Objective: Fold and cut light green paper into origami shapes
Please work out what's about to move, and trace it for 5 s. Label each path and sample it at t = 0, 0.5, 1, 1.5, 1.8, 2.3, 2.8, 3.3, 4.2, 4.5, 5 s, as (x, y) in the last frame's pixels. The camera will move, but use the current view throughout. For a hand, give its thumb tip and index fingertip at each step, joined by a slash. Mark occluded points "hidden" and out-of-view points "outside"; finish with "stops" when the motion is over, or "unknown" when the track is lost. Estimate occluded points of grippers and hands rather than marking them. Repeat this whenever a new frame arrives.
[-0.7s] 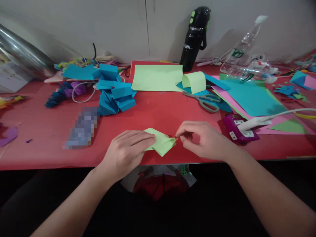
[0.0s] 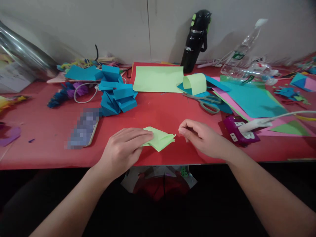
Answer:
folded light green origami paper: (158, 139) (158, 140) (160, 136) (163, 138) (163, 138) (166, 136) (167, 139) (166, 139) (165, 139) (163, 139) (161, 139)
left hand: (140, 142)/(154, 138) (140, 142)/(154, 138) (150, 142)/(154, 140) (160, 143)/(161, 133) (157, 141)/(157, 136) (161, 142)/(160, 139) (160, 138)/(156, 128) (158, 133)/(155, 127) (160, 131)/(161, 132) (153, 133)/(161, 134) (157, 135)/(154, 132)
right hand: (180, 130)/(183, 137) (175, 132)/(181, 140) (175, 155)/(164, 127) (171, 132)/(178, 139) (172, 130)/(173, 134) (173, 124)/(173, 126) (169, 127)/(168, 125) (168, 126)/(166, 124) (170, 129)/(168, 129) (173, 134)/(167, 136) (166, 136)/(167, 132)

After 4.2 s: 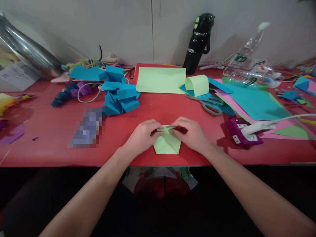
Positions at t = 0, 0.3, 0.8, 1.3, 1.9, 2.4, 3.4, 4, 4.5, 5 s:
folded light green origami paper: (167, 140) (165, 140) (164, 140) (164, 146) (163, 142) (167, 142) (166, 140) (163, 146) (162, 147) (163, 144)
left hand: (162, 131)/(164, 132) (156, 133)/(163, 135) (159, 135)/(156, 132) (163, 136)/(162, 135) (163, 131)/(159, 122) (167, 134)/(167, 128) (165, 132)/(161, 126) (166, 133)/(162, 131) (165, 133)/(161, 133) (163, 131)/(161, 131)
right hand: (172, 129)/(170, 130) (175, 134)/(169, 136) (169, 137)/(169, 133) (165, 137)/(166, 124) (168, 130)/(169, 124) (171, 130)/(170, 130) (171, 128)/(172, 126) (170, 130)/(170, 131) (172, 131)/(171, 134) (171, 134)/(169, 131)

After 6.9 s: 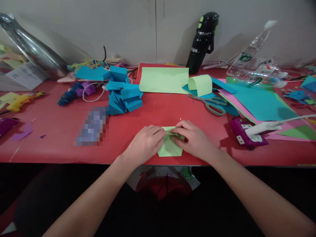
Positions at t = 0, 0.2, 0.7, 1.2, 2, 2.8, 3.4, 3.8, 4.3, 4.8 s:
folded light green origami paper: (169, 142) (169, 142) (169, 142) (169, 142) (167, 143) (168, 143) (169, 143) (166, 144) (166, 146) (165, 149)
left hand: (163, 138)/(166, 136) (164, 139)/(168, 137) (162, 140)/(167, 140) (163, 147)/(168, 141) (159, 147)/(165, 143) (160, 149)/(166, 137) (164, 147)/(167, 139) (162, 139)/(162, 142) (162, 139)/(160, 132) (161, 141)/(159, 139)
right hand: (173, 137)/(171, 134) (173, 137)/(171, 136) (174, 138)/(172, 139) (175, 142)/(173, 142) (173, 142)/(171, 143) (183, 142)/(181, 141) (185, 143)/(181, 142) (173, 138)/(177, 137) (171, 140)/(175, 132) (172, 142)/(171, 136)

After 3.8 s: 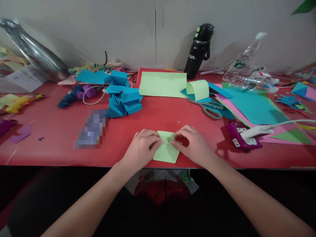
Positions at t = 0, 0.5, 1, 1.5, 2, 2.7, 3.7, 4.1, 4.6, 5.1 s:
folded light green origami paper: (165, 147) (165, 148) (164, 152) (170, 125) (168, 129) (169, 129) (168, 129) (168, 129) (165, 126) (165, 127)
left hand: (161, 141)/(161, 145) (161, 142)/(159, 135) (160, 144)/(159, 142) (156, 130)/(167, 130) (162, 137)/(167, 138) (162, 132)/(165, 135) (160, 133)/(164, 127) (160, 132)/(163, 130) (154, 142)/(164, 139) (155, 146)/(168, 137)
right hand: (172, 141)/(176, 139) (170, 143)/(174, 135) (171, 145)/(170, 139) (183, 132)/(177, 136) (175, 139)/(173, 142) (173, 134)/(177, 137) (167, 135)/(173, 133) (174, 136)/(174, 133) (169, 132)/(174, 133) (171, 135)/(171, 132)

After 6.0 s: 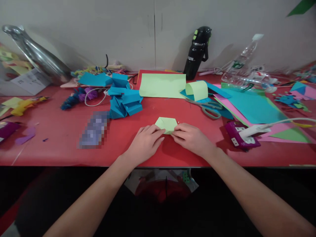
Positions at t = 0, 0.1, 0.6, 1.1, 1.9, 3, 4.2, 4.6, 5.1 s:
folded light green origami paper: (166, 126) (166, 128) (166, 126) (169, 131) (166, 121) (152, 110) (148, 108) (150, 109) (151, 109)
grey-green handled scissors: (206, 108) (206, 108) (206, 108) (206, 108) (204, 110) (198, 113) (180, 132) stops
left hand: (162, 138)/(166, 132) (162, 136)/(166, 132) (163, 130)/(163, 133) (167, 125)/(166, 124) (159, 123)/(154, 122) (149, 117)/(143, 116) (149, 118)/(145, 110) stops
right hand: (174, 135)/(172, 139) (175, 133)/(172, 138) (175, 132)/(169, 131) (194, 111)/(191, 105) (203, 115)/(207, 114) (201, 121)/(203, 122) (180, 142)/(186, 139) stops

